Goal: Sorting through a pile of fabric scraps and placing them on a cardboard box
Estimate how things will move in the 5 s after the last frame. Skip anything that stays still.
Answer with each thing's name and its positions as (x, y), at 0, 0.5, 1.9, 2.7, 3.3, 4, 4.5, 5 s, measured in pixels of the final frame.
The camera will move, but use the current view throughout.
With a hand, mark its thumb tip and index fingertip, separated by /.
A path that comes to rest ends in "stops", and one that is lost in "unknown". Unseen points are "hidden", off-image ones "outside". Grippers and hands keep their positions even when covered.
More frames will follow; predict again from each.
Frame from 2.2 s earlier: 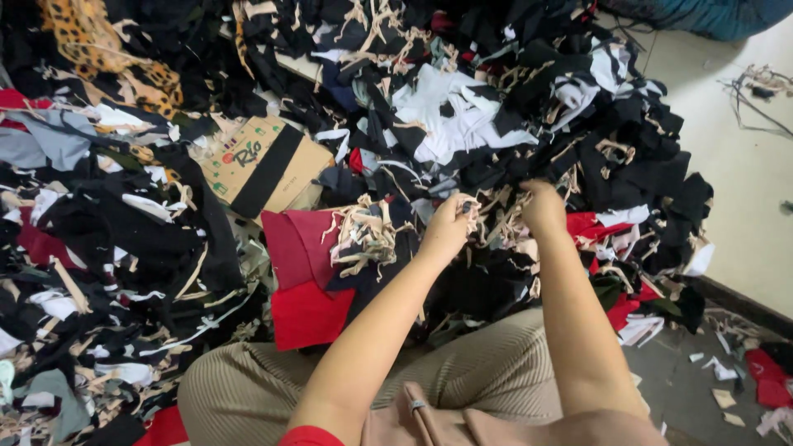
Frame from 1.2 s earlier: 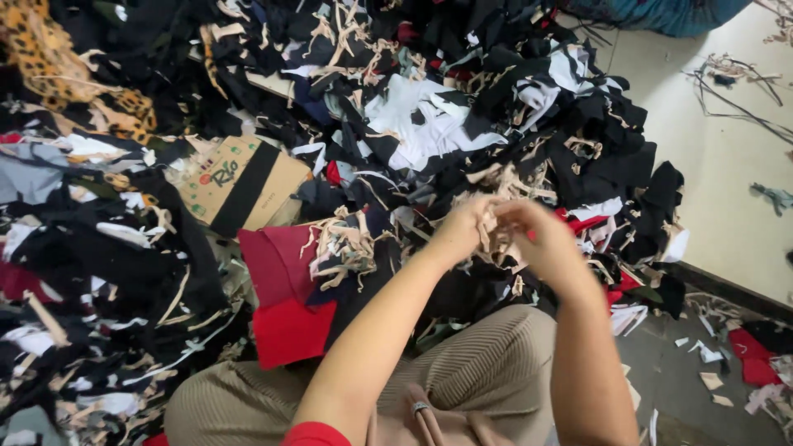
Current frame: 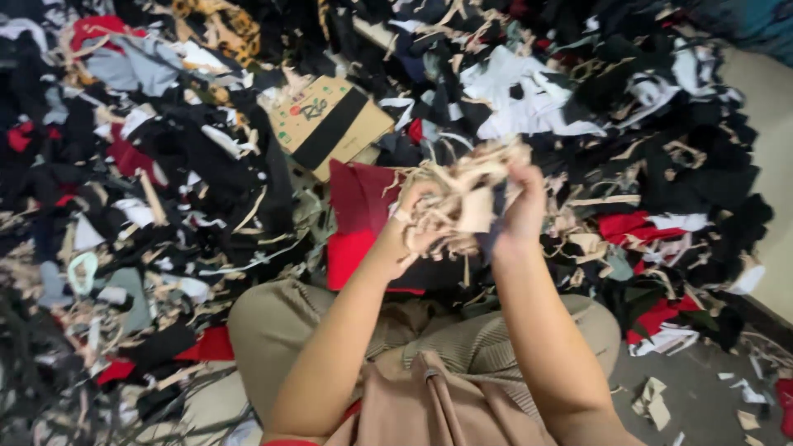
bunch of beige fabric strips: (461, 204) (432, 227) (428, 228) (431, 226) (429, 219) (422, 221) (431, 218) (426, 228)
left hand: (443, 229)/(442, 188) (405, 259)/(410, 217) (404, 259)/(399, 247) (416, 206)/(405, 197) (406, 198)/(403, 193) (390, 209)/(393, 198) (417, 225)/(414, 208) (402, 261)/(393, 256)
right hand: (512, 161)/(497, 154) (444, 218)/(471, 199) (467, 252)/(464, 229) (454, 191)/(459, 188) (452, 207)/(465, 194) (444, 203)/(441, 192) (445, 207)/(447, 204) (453, 275)/(461, 259)

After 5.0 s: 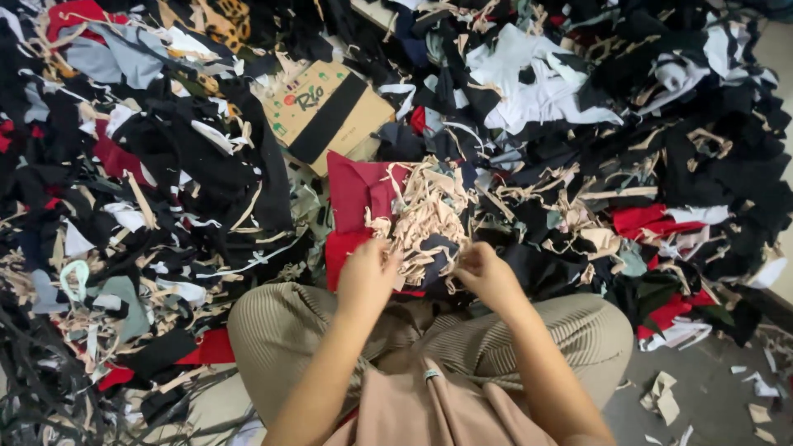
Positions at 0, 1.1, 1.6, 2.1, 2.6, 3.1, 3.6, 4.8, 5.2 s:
bunch of beige fabric strips: (425, 223) (417, 224) (406, 221) (416, 234) stops
black fabric scrap bundle: hidden hidden hidden hidden hidden (547, 203) (596, 170) (407, 183) (366, 206)
left hand: (400, 260)/(391, 254) (410, 222)/(414, 192) (398, 220)/(397, 191) (416, 209)/(412, 180) (448, 194)/(448, 169) (544, 197)/(551, 176) (610, 186)/(614, 160) (439, 152)/(431, 142) (382, 174)/(379, 170)
right hand: (454, 272)/(462, 254) (413, 219)/(415, 190) (403, 210)/(401, 183) (419, 201)/(415, 176) (467, 191)/(460, 172) (551, 208)/(548, 198) (608, 168)/(611, 147) (409, 203)/(416, 197) (411, 217)/(413, 177)

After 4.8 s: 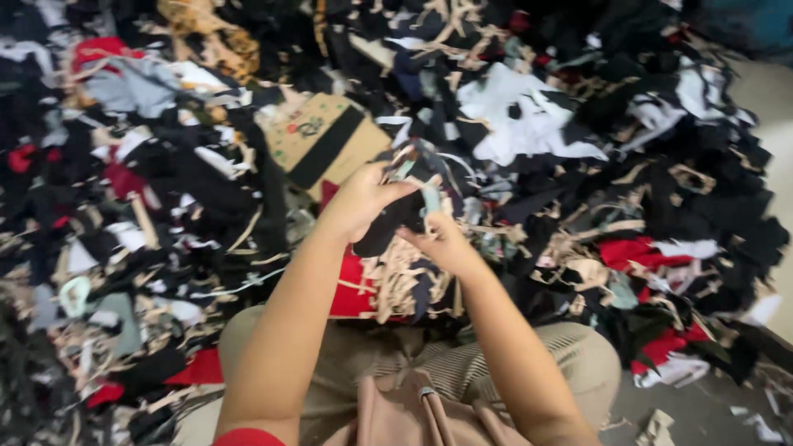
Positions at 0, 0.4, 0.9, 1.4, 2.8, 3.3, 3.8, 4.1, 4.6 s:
black fabric scrap bundle: (399, 213) (359, 234) (371, 246) (388, 218) (376, 212) (375, 228) (364, 222) stops
left hand: (428, 186)/(421, 175) (375, 204)/(374, 199) (386, 232)/(380, 221) (383, 211)/(381, 196) (339, 180)/(351, 174) (356, 208)/(332, 210) (325, 223)/(318, 216) (331, 239)/(323, 239) (353, 244)/(355, 246)
right hand: (401, 232)/(409, 226) (402, 246)/(405, 207) (382, 218)/(381, 203) (402, 179)/(399, 176) (394, 181)/(393, 170) (388, 200)/(388, 192) (393, 214)/(397, 198) (390, 251)/(388, 219) (384, 248)/(391, 230)

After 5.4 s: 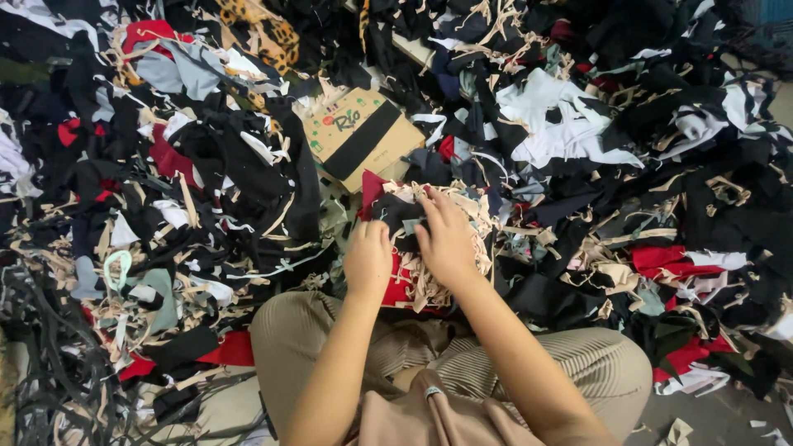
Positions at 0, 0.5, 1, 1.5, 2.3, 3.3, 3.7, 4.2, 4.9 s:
black fabric scrap bundle: (398, 213) (401, 215) (406, 231) stops
gray-green scrap with beige strips: hidden hidden hidden hidden (571, 175) (408, 214) (404, 211) (402, 218) (400, 219)
left hand: (387, 232)/(386, 232) (424, 239)/(412, 209) (452, 243)/(454, 215) (523, 255)/(521, 251) (462, 164)/(478, 145) (406, 221)/(403, 199) (387, 213)/(385, 207) stops
right hand: (416, 228)/(417, 203) (433, 231)/(422, 202) (451, 240)/(449, 210) (522, 250)/(512, 241) (588, 192)/(593, 177) (412, 217)/(410, 202) (417, 216)/(416, 199) (414, 231)/(405, 220) (409, 223)/(411, 208)

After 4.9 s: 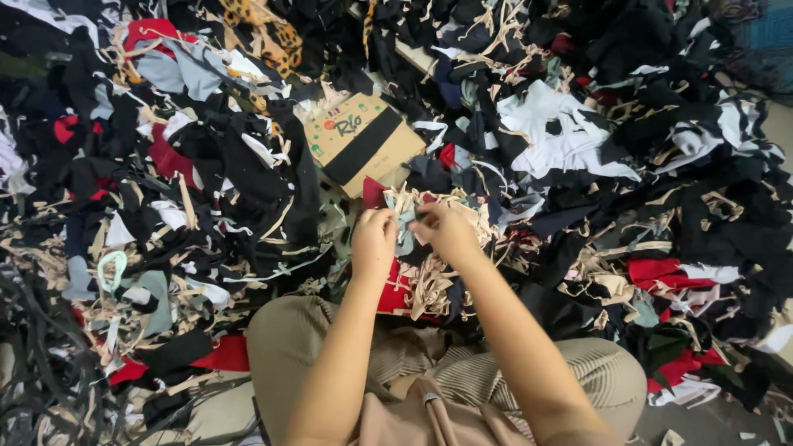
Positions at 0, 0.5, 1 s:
gray-green scrap with beige strips: (404, 224) (420, 222) (421, 221)
left hand: (395, 222)/(393, 214) (412, 223)/(407, 198) (412, 239)/(403, 201)
right hand: (413, 229)/(415, 214) (429, 211)/(431, 207) (442, 220)/(433, 214)

